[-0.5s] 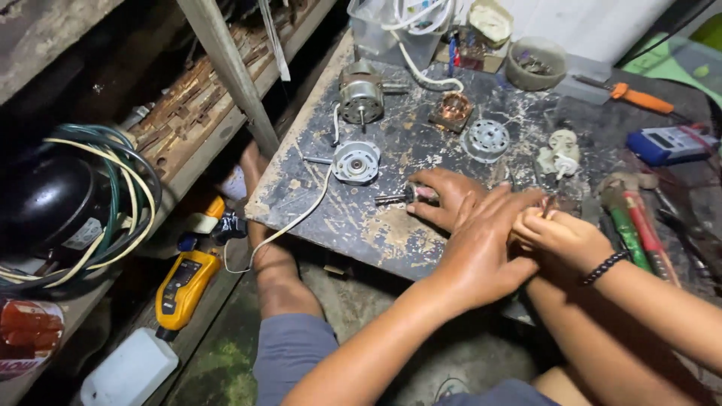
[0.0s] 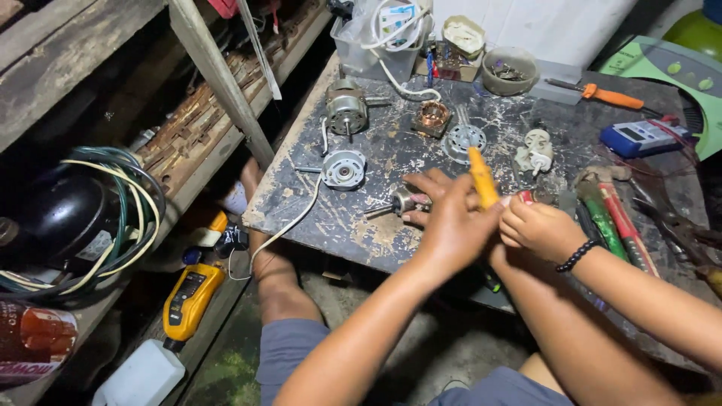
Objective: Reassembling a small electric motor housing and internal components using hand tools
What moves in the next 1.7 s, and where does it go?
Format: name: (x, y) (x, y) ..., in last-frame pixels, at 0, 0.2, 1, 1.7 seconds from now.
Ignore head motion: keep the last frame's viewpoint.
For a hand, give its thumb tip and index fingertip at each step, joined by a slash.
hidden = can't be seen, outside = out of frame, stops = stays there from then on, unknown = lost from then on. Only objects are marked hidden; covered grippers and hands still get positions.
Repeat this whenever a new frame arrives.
metal motor rotor with shaft: (402, 203) (389, 215) (412, 205) (411, 204)
yellow-orange utility knife: (483, 178) (441, 168) (469, 180) (465, 186)
left hand: (501, 212)/(490, 181) (470, 187)/(452, 175) (420, 221)/(403, 197) (414, 215)/(399, 197)
right hand: (530, 210)/(515, 209) (500, 209)/(504, 191) (472, 194)/(472, 180) (467, 205)/(471, 188)

